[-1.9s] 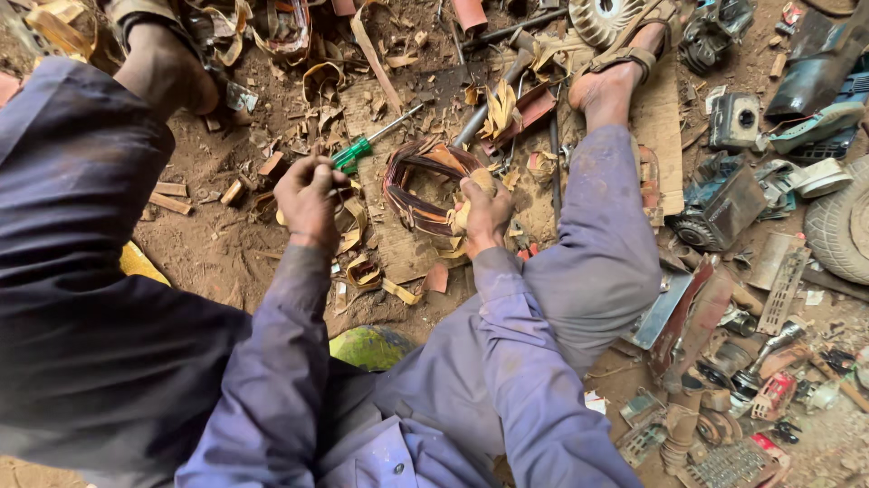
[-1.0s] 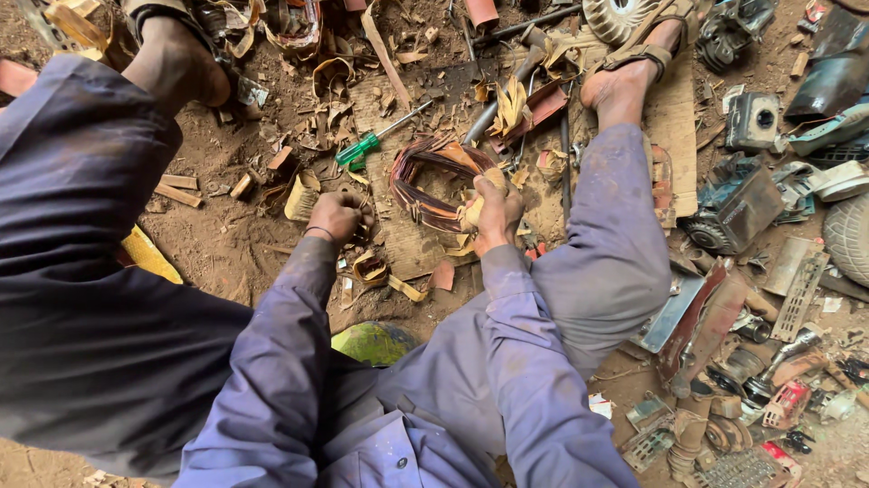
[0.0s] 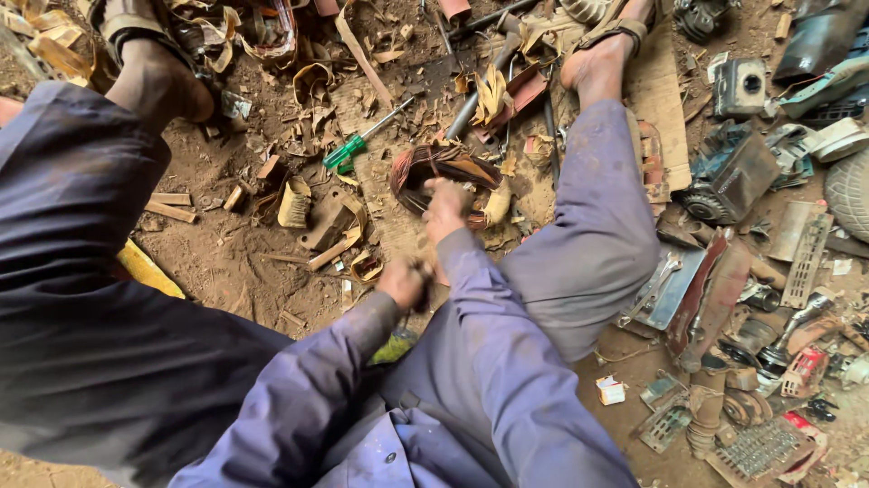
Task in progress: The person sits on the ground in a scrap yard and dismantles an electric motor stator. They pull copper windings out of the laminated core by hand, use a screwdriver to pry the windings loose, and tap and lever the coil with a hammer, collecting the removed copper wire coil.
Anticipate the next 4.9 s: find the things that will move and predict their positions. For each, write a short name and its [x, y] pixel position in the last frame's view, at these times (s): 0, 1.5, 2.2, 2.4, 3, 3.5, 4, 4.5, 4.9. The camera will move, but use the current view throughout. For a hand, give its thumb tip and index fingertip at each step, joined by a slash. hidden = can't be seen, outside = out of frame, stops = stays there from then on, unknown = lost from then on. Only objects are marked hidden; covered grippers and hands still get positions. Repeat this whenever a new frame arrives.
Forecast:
left hand: [436, 269]/[436, 282] [409, 197]/[417, 179] [432, 149]/[437, 140] [429, 155]/[434, 146] [431, 162]/[433, 151] [430, 162]/[431, 152] [431, 165]/[433, 155] [442, 166]/[445, 157] [440, 167]/[441, 157]
right hand: [438, 173]/[429, 173] [478, 173]/[484, 159] [442, 147]/[449, 137] [438, 151]/[449, 147] [477, 163]/[469, 152] [463, 167]/[458, 145] [450, 166]/[453, 163] [463, 175]/[471, 181] [470, 180]/[474, 190]

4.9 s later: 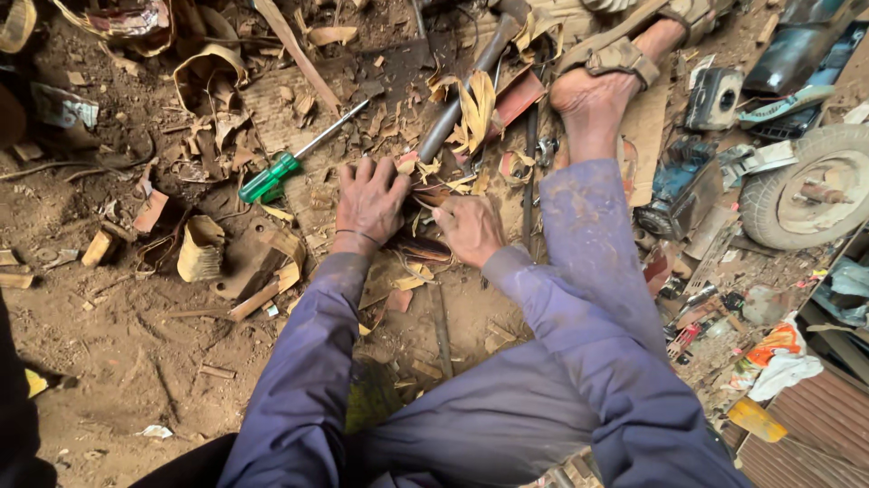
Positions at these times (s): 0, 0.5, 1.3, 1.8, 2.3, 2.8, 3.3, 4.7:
copper wire coil: [415, 217] [427, 217] [408, 222] [404, 210] [402, 259] [395, 278] [387, 260] [376, 286]
tan and pink insulation wrap: hidden hidden [455, 259] hidden hidden hidden hidden [379, 265]
left hand: [401, 197]/[403, 185] [397, 193]/[406, 173] [367, 190]/[360, 178] [478, 250]/[473, 234] [490, 321]/[489, 299] [453, 379]/[446, 343] [436, 317]/[415, 271] [391, 322]/[375, 284]
right hand: [437, 213]/[441, 222] [473, 200]/[476, 210] [454, 217]/[474, 199] [434, 215]/[463, 194] [439, 252]/[463, 236] [424, 225]/[456, 214] [412, 236]/[411, 219] [400, 290]/[401, 249]

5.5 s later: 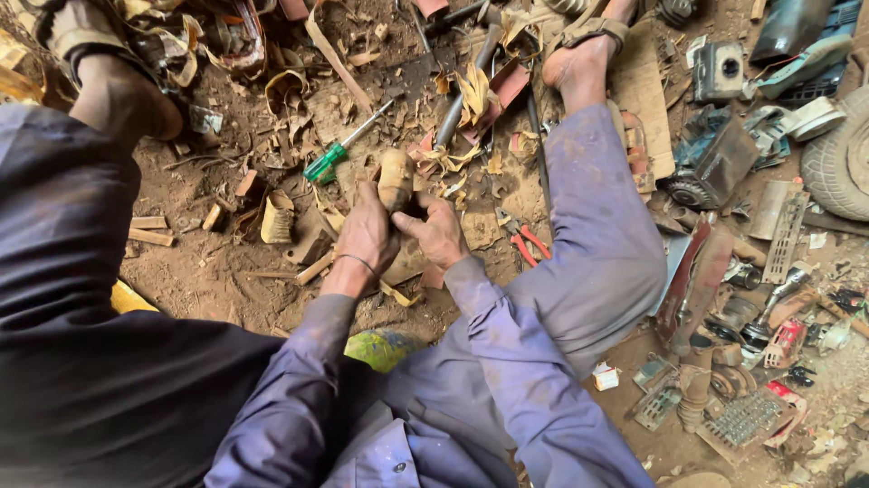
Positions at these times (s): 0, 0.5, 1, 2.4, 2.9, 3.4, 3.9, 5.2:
copper wire coil: [394, 197] [358, 235] [364, 239] [360, 215] [362, 216] [363, 214] [361, 208] [364, 225]
green-handled screwdriver: [346, 144] [346, 144] [346, 144] [437, 206] [408, 238] [401, 237] [396, 185] [436, 166]
tan and pink insulation wrap: [395, 178] [388, 193] [396, 196] [381, 177] [379, 177] [380, 177] [375, 170] [378, 184]
left hand: [391, 221]/[371, 194] [392, 227]/[379, 205] [401, 269]/[367, 219] [370, 242]/[351, 238] [367, 243]/[353, 242] [371, 244]/[352, 230] [352, 221]/[349, 224] [374, 254]/[360, 234]
right hand: [393, 218]/[391, 204] [399, 212]/[393, 212] [392, 204]/[391, 213] [445, 230]/[444, 204] [416, 279]/[419, 245] [397, 280]/[405, 242] [398, 211]/[406, 203] [455, 171]/[450, 158]

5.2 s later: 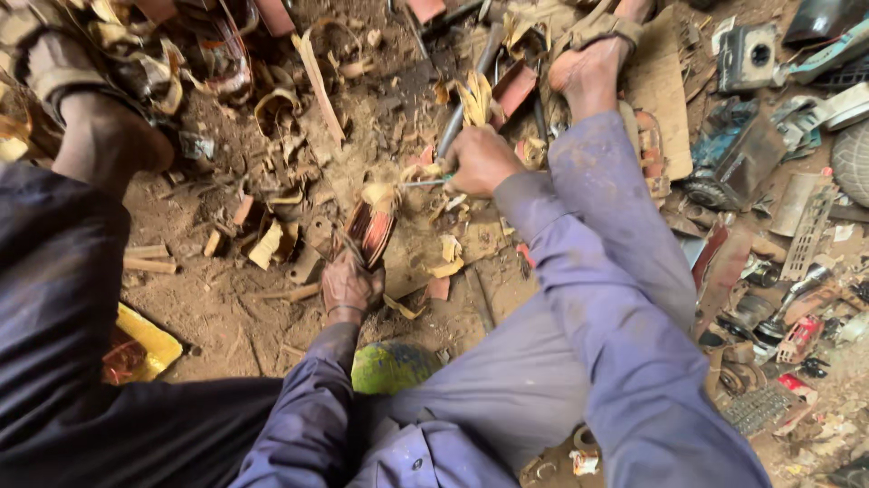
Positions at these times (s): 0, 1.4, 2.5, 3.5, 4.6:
copper wire coil: [367, 237] [371, 258] [373, 254] [413, 241] [395, 233]
green-handled screwdriver: [437, 180] [460, 261] [437, 223] [474, 223] [474, 223]
tan and pink insulation wrap: [379, 195] [414, 242] [415, 239] [413, 244] [393, 233]
left hand: [378, 267]/[363, 246] [386, 291]/[374, 269] [381, 286]/[373, 254] [364, 263]/[346, 233] [365, 207]/[375, 210]
right hand: [456, 187]/[451, 173] [451, 291]/[453, 269] [445, 240]/[442, 224] [409, 264]/[419, 213] [409, 217]/[406, 214]

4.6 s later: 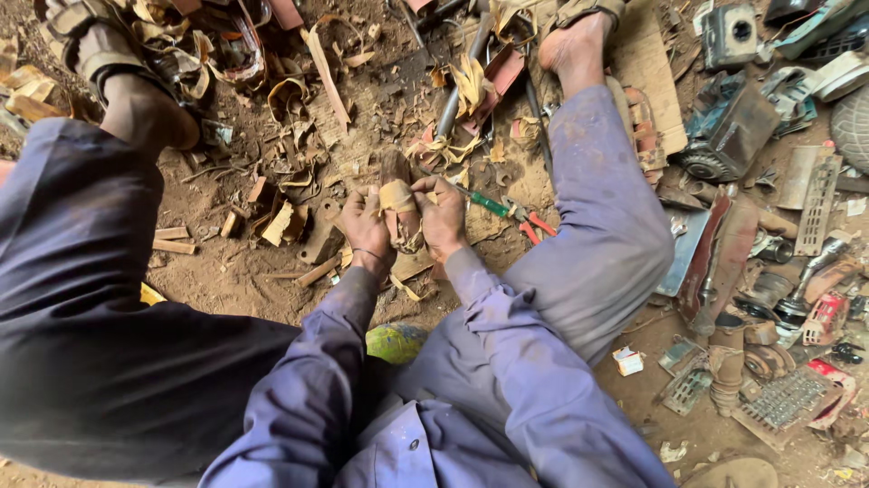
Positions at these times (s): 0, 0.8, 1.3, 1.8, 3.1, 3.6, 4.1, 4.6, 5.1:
copper wire coil: [399, 206] [397, 195] [386, 190] [387, 178] [412, 196] [408, 239] [409, 221] [388, 221] [396, 195]
tan and pink insulation wrap: [398, 206] [398, 192] [391, 184] [389, 164] [409, 166] [396, 193] [425, 185] [508, 77] [507, 93]
left hand: [371, 181]/[380, 185] [360, 155]/[368, 164] [358, 170]/[372, 166] [367, 160]/[368, 151] [389, 183]/[390, 189] [382, 210]/[368, 211] [425, 238]/[416, 235] [400, 246]/[394, 239] [367, 233]/[382, 225]
right hand: [412, 190]/[409, 186] [420, 170]/[414, 166] [409, 205]/[405, 170] [419, 172]/[414, 160] [448, 128]/[439, 134] [423, 174]/[418, 170] [458, 160]/[457, 173] [497, 129]/[519, 119] [429, 165]/[414, 174]

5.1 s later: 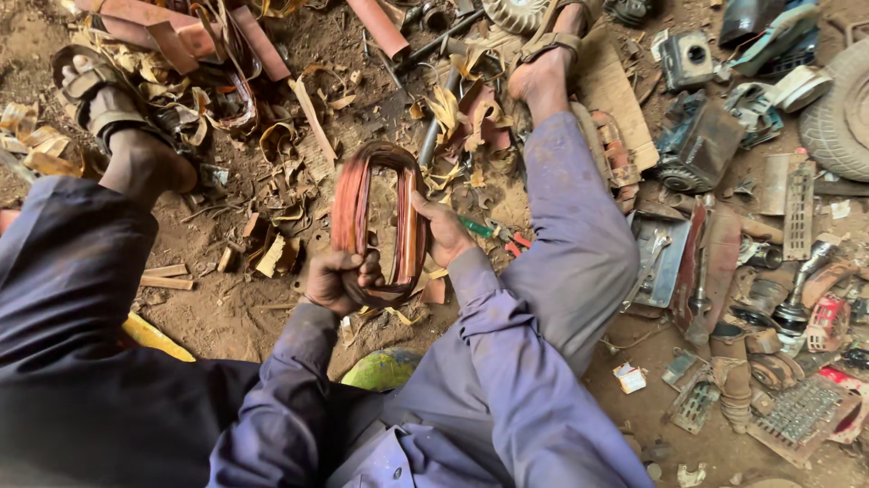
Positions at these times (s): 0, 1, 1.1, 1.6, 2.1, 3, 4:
copper wire coil: [380, 222] [395, 213] [392, 213] [402, 223] [410, 227] stops
left hand: [353, 259]/[367, 251] [392, 214]/[378, 199] [399, 210]/[389, 194] [408, 219]/[407, 213] [418, 219]/[418, 216] [434, 202]/[433, 207] [425, 228]/[412, 220]
right hand: [411, 193]/[399, 202] [406, 234]/[411, 201] [406, 240]/[410, 206] [406, 205]/[403, 198] [416, 205]/[412, 201] [428, 181]/[438, 185] [401, 207]/[402, 207]

